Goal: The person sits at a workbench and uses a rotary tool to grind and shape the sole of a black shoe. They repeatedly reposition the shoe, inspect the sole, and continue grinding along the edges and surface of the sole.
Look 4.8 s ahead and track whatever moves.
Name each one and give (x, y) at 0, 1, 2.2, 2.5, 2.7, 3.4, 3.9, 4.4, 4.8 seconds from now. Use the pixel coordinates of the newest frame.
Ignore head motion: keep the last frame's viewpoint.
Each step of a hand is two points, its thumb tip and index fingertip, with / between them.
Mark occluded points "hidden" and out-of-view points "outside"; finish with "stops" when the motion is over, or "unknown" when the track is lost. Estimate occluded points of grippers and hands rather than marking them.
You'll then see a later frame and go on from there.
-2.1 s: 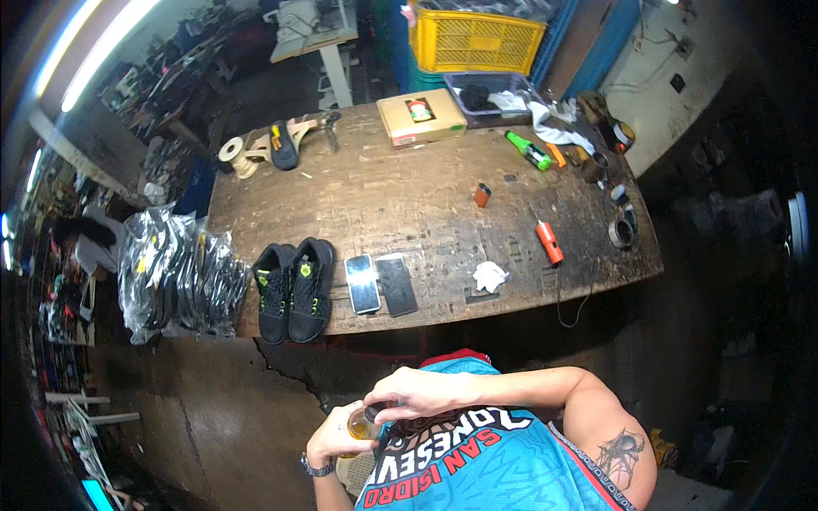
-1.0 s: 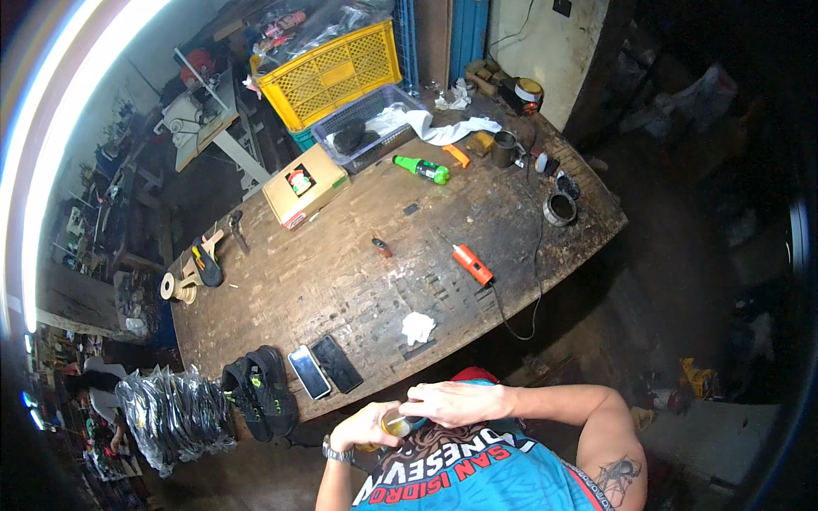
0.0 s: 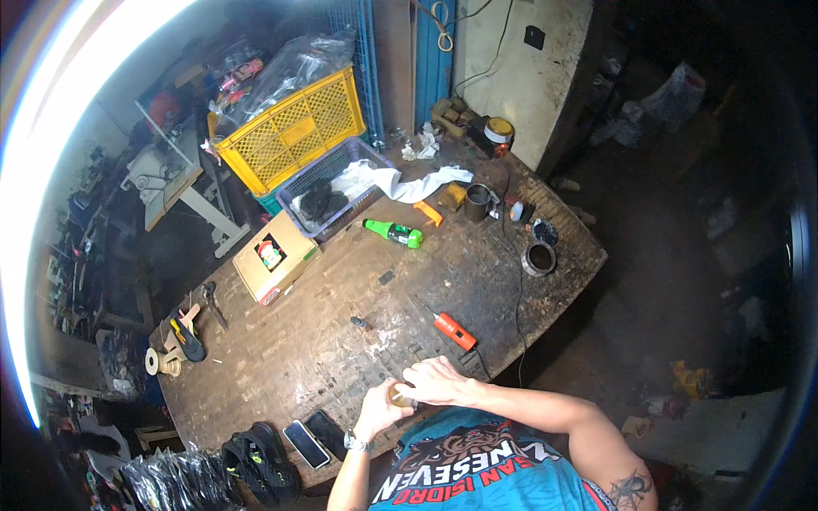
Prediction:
small bottle of yellow drink: (403, 399) (316, 323) stops
black smartphone: (329, 433) (329, 433) (329, 433) (324, 428) (326, 427) (242, 401) (233, 388) (242, 379) (241, 382)
left hand: (410, 409)/(402, 387) (337, 361)/(303, 360) (355, 429)/(324, 444) (355, 432)/(320, 440) (355, 429)/(322, 438) (307, 440)/(251, 384) (272, 420)/(246, 366) (326, 441)/(248, 380) (317, 434)/(253, 375)
right hand: (398, 389)/(411, 380) (520, 409)/(524, 413) (503, 410)/(499, 405) (481, 417)/(482, 410) (466, 417)/(471, 409) (399, 431)/(365, 324) (407, 409)/(369, 313) (392, 388)/(371, 298) (388, 382)/(362, 298)

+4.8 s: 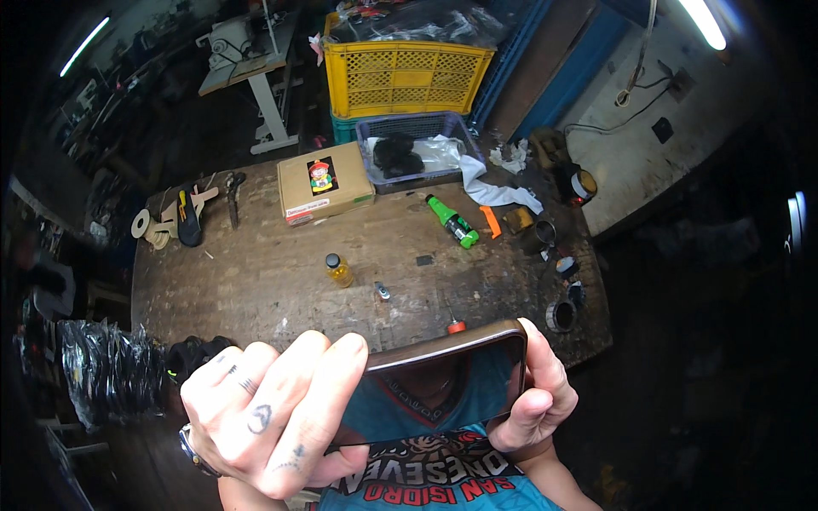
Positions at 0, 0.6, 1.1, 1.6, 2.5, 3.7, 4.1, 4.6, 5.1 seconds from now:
black smartphone: (419, 387) (291, 338) (293, 357) (293, 367) stops
small orange vape device: (382, 293) (382, 293) (382, 293) (382, 293) (382, 293) (382, 293) (382, 293) (387, 273) outside
left hand: (402, 442)/(337, 339) (313, 361)/(275, 343) (315, 370)/(280, 364) (385, 438)/(378, 440) (404, 498)/(405, 495) (379, 500)/(382, 495) (371, 453)/(359, 442) (396, 446)/(373, 430) (377, 444)/(353, 432)
right hand: (527, 408)/(522, 306) (428, 416)/(431, 407) (453, 411)/(457, 407) (496, 434)/(502, 434) (479, 407)/(483, 410) (488, 449)/(487, 454) (477, 447)/(474, 440) (378, 280)/(392, 267) outside

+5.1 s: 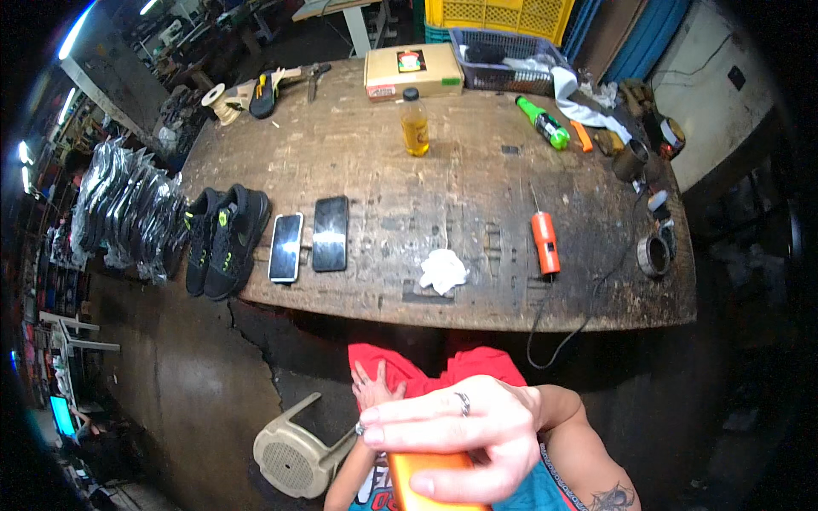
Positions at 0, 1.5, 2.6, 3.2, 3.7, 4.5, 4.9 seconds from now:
small orange vape device: (435, 483) (506, 445) (485, 160) (477, 167) stops
black sneaker with green accents: (236, 240) (236, 240) (236, 240) (224, 231) (463, 369) (467, 373) (475, 371)
left hand: (402, 385)/(378, 362) (343, 314)/(320, 315) (316, 297)/(295, 291) (216, 220)/(201, 216) (440, 328)/(443, 323) (453, 334)/(451, 335) (468, 345)/(466, 336)
right hand: (428, 477)/(422, 476) (510, 497)/(506, 495) (480, 151)/(492, 143) (527, 278)/(545, 246) (498, 355)/(497, 299) (501, 355)/(504, 318) (531, 264)/(558, 236)

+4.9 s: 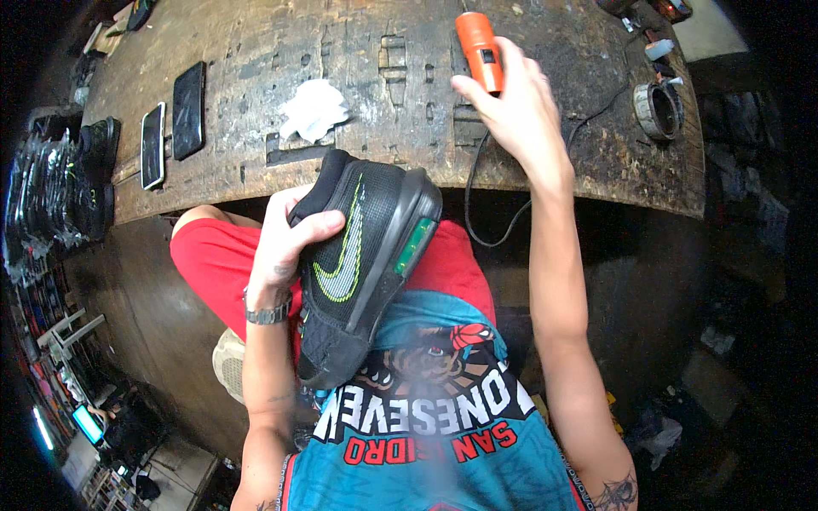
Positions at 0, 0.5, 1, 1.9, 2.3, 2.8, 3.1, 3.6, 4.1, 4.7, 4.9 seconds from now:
black sneaker with green accents: (360, 262) (305, 236) (335, 227) (305, 235) (302, 236) (295, 233) (286, 236) (282, 239) (280, 240) (279, 218) (280, 216)
orange corded rotary tool: (479, 52) (545, 125) (502, 279) (449, 250) (435, 247) (392, 268) (382, 272) (383, 274) (388, 278) (435, 363) (433, 358)
left hand: (342, 219)/(348, 203) (317, 320)/(286, 269) (337, 338)/(311, 278) (285, 337)/(289, 283) (287, 336)/(291, 281) (303, 329)/(295, 328) (374, 506)/(396, 490) (505, 474)/(570, 444) (302, 215)/(243, 150) (309, 224)/(258, 168) (309, 226)/(257, 169)
right hand: (460, 85)/(505, 48) (555, 143)/(524, 103) (517, 303)/(499, 226) (427, 276)/(441, 230) (405, 275)/(417, 228) (357, 276)/(371, 232) (351, 257)/(368, 227) (360, 245)/(368, 224) (365, 245)/(371, 226) (397, 352)/(412, 337) (396, 349)/(412, 335)

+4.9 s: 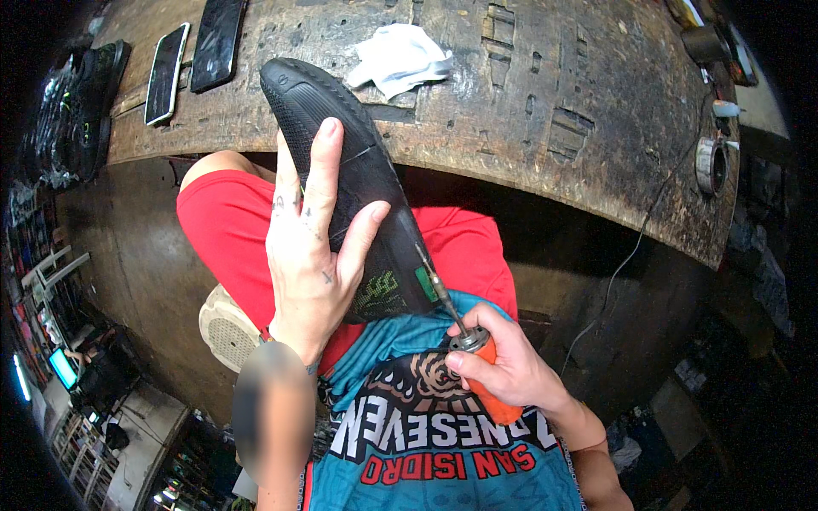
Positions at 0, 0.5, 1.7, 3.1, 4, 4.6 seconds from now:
black sneaker with green accents: (357, 195) (360, 190) (352, 189) (474, 305) (460, 275) (478, 279)
orange corded rotary tool: (484, 374) (484, 365) (501, 341) (574, 274) (591, 239) (590, 150)
left hand: (369, 205)/(323, 120) (376, 210)/(335, 125) (415, 206)/(296, 82) (505, 245)/(469, 192) (476, 263)/(438, 200) (500, 283)/(442, 207)
right hand: (445, 360)/(458, 342) (440, 340)/(453, 325) (472, 311)/(471, 297) (563, 254)/(583, 198) (630, 247)/(582, 180) (581, 154)/(612, 119)

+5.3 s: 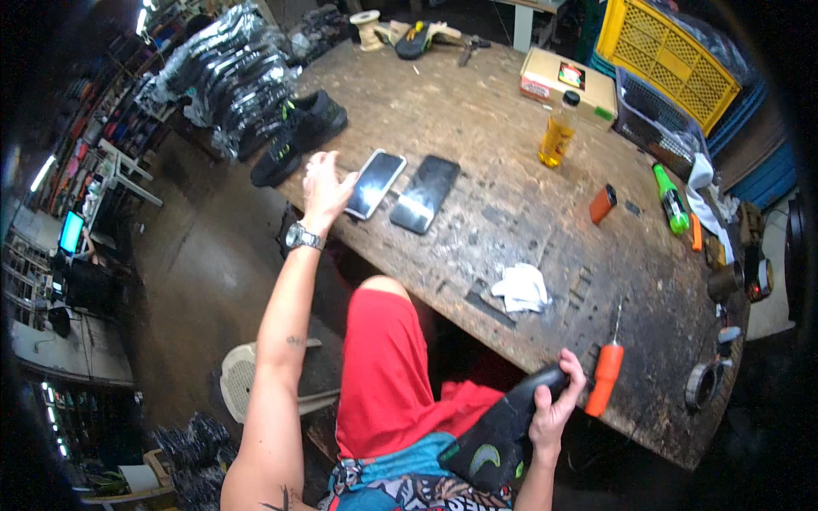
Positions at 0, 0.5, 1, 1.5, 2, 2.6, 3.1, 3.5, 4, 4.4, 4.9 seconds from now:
black sneaker with green accents: (502, 432) (502, 427) (568, 343) (543, 294) stops
black sneaker with green accents: (298, 134) (306, 133) (231, 215) (404, 415) (460, 449) (447, 444) (470, 454) (473, 456) (476, 458) (474, 456) (500, 442)
left hand: (351, 176)/(334, 152) (313, 137)/(304, 118) (183, 229)/(196, 206) (289, 394)/(335, 382) (362, 453)/(351, 439) (368, 457)/(351, 440) (425, 445)/(452, 394) (444, 455)/(466, 401) (441, 454)/(466, 399) (439, 453)/(464, 398) (491, 449)/(492, 395)
right hand: (539, 388)/(562, 363) (529, 420)/(539, 373) (634, 384)/(620, 366) (508, 453)/(541, 370) (505, 464)/(521, 390) unknown

